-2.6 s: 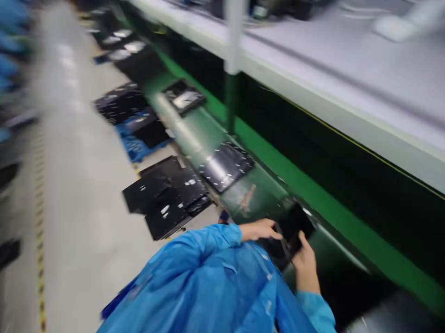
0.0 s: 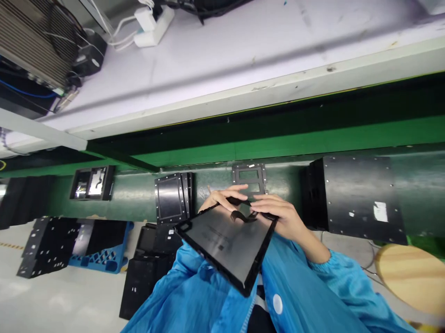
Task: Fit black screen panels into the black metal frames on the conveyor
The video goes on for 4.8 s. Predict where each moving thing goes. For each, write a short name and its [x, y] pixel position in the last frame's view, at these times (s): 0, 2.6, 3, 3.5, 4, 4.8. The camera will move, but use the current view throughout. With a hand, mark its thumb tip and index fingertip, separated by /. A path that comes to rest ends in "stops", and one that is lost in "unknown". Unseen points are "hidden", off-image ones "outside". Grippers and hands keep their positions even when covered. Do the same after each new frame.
glossy black screen panel: [228, 240] [248, 190] [251, 190] [250, 191] [249, 189] [249, 193]
left hand: [235, 219]/[238, 213] [242, 189]/[239, 188] [241, 190]/[237, 187] [238, 200]/[233, 194] [240, 196]/[233, 192] [239, 209]/[234, 208]
right hand: [256, 217]/[250, 207] [262, 196]/[264, 202] [264, 196]/[267, 201] [263, 201]/[266, 199] [263, 199]/[267, 196] [263, 211]/[269, 211]

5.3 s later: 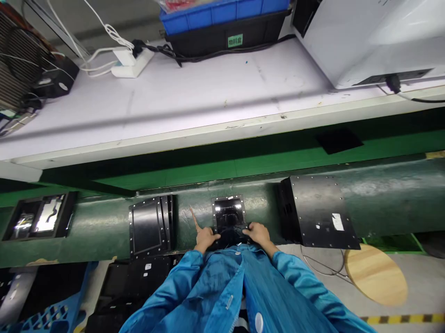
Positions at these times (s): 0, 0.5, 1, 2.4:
glossy black screen panel: [229, 220] [227, 223] [230, 220] [227, 210]
black metal frame with window: [229, 219] [229, 219] [229, 219] [219, 217]
black metal back plate: [147, 227] hidden hidden [150, 218]
left hand: [218, 234]/[213, 233] [218, 202]/[213, 202] [221, 202]/[215, 202] [155, 224]/[137, 230]
right hand: [245, 229]/[249, 227] [237, 204]/[240, 198] [238, 204]/[240, 198] [239, 227]/[243, 229]

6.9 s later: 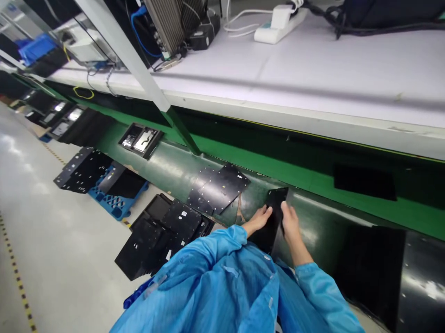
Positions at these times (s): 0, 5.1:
black metal frame with window: [271, 220] [282, 220]
black metal back plate: [268, 218] [223, 194]
right hand: [282, 202]/[278, 207] [296, 224]/[293, 232]

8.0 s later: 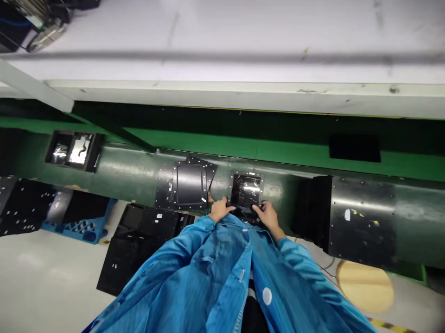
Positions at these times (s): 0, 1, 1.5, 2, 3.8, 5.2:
black metal back plate: [191, 184] [194, 180] [235, 193] [243, 196] [370, 228] [370, 228]
black metal back plate: [209, 174] [209, 174] [209, 174] [209, 174] [218, 185] [192, 179]
black metal frame with window: hidden hidden hidden hidden [221, 187] [243, 184]
left hand: [234, 204]/[226, 201] [189, 197]/[184, 194] [226, 191]/[225, 190] [231, 197]/[231, 196] [216, 188]/[215, 184] [173, 181]/[176, 181]
right hand: [255, 203]/[262, 201] [196, 199]/[203, 191] [245, 196]/[244, 197] [259, 196]/[259, 199] [220, 190]/[220, 191] [241, 171]/[242, 168]

